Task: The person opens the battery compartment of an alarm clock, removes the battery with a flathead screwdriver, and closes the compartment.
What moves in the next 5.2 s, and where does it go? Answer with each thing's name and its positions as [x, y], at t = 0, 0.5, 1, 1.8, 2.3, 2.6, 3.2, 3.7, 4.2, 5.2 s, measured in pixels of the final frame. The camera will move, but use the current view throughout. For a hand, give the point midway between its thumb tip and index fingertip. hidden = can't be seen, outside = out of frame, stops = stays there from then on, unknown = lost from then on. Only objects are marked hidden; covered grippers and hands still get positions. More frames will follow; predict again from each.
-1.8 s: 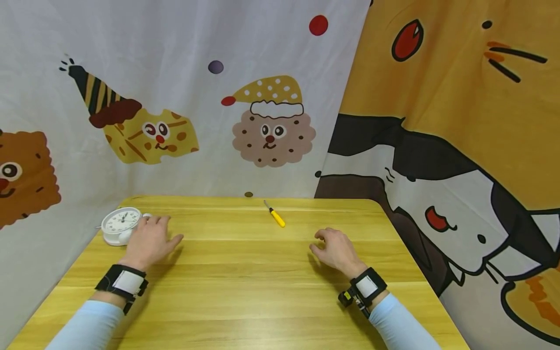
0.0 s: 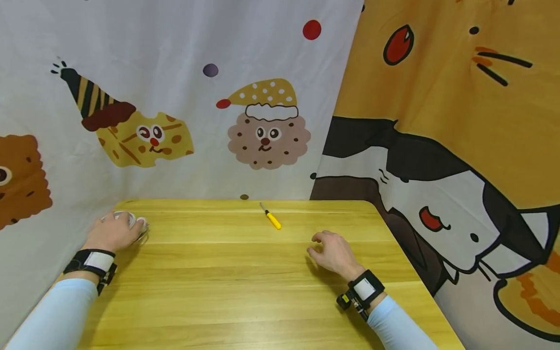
white twin-bell alarm clock: [123, 229] [122, 230] [122, 230] [124, 232] [129, 234] [135, 234] [146, 235] [153, 238] [162, 236] [180, 238]
left hand: [134, 219] [129, 221] [128, 220] [128, 220] [131, 224] [137, 224] [148, 226] [155, 227] [165, 227] [183, 229]
right hand: [314, 247] [312, 247] [315, 248] [317, 247] [318, 248] [318, 248] [317, 249] [314, 250] [307, 250] [300, 250]

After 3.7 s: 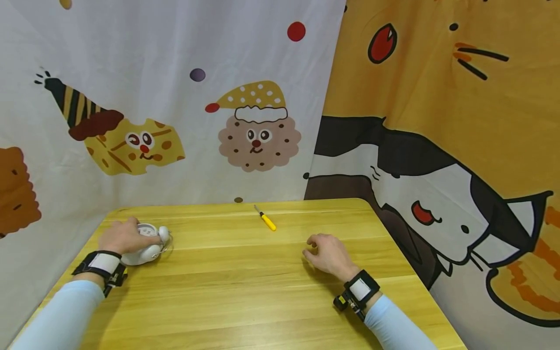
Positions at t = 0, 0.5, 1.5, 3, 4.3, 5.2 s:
white twin-bell alarm clock: [143, 244] [153, 243] [170, 244] [200, 247] [222, 251] [227, 255]
left hand: [147, 234] [157, 233] [176, 235] [207, 239] [230, 243] [236, 239]
right hand: [309, 250] [302, 250] [295, 250] [282, 252] [274, 256] [269, 261]

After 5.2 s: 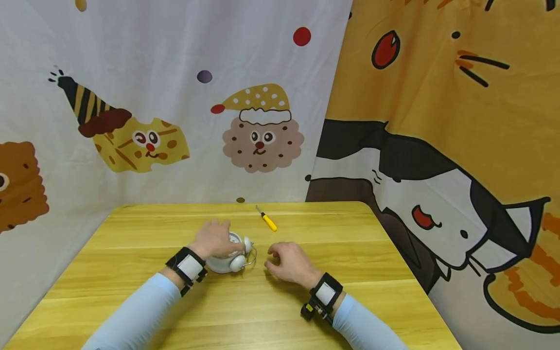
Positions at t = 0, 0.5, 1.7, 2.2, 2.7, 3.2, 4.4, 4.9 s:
white twin-bell alarm clock: [228, 253] [228, 252] [229, 253] [230, 254] [233, 255] [237, 259] [246, 259] [249, 259]
left hand: [237, 238] [239, 242] [238, 240] [238, 242] [239, 247] [242, 250] stops
right hand: [269, 260] [261, 265] [255, 267] [257, 263] [257, 266] [256, 258] [264, 248] [265, 246]

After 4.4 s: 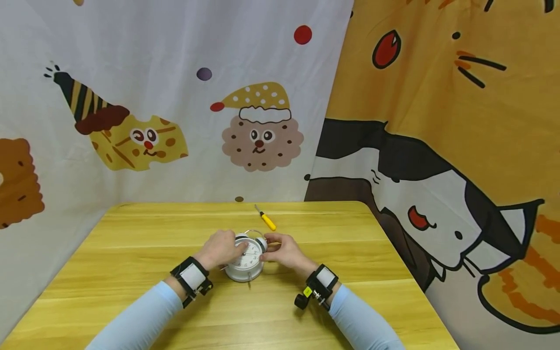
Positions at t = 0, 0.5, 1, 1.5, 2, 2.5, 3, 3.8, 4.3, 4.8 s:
left hand: [243, 250] [243, 253] [243, 257] [245, 255] [242, 273] [245, 270] [248, 269] stops
right hand: [263, 248] [264, 246] [265, 246] [269, 248] [266, 262] [266, 268] [265, 266] stops

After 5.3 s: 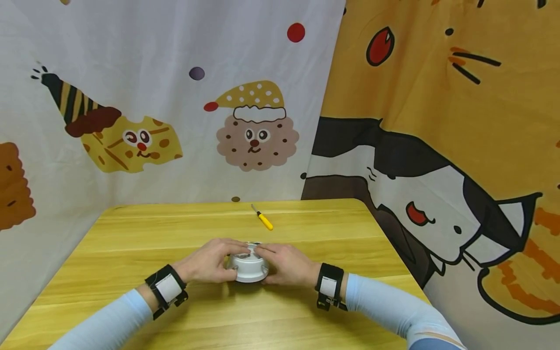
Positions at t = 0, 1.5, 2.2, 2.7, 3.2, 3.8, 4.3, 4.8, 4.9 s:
white twin-bell alarm clock: [250, 263] [252, 250] [252, 246] [252, 245] [252, 247] [252, 250] stops
left hand: [246, 263] [246, 250] [247, 242] [247, 237] [247, 236] [246, 236] [248, 239] [250, 243] [250, 244]
right hand: [259, 268] [265, 251] [264, 245] [264, 239] [265, 239] [269, 243] stops

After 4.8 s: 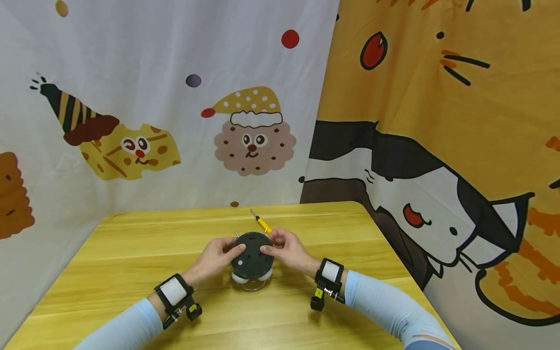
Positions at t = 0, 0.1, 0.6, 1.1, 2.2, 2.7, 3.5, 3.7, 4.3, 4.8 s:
white twin-bell alarm clock: [252, 258] [252, 257] [252, 259] [252, 261] [252, 260] [251, 265] stops
left hand: [248, 247] [248, 248] [247, 250] [247, 252] [245, 253] [241, 259] [242, 262] [243, 259] [245, 258] [251, 262]
right hand: [267, 247] [266, 247] [265, 249] [263, 248] [260, 248] [260, 252] [260, 256] stops

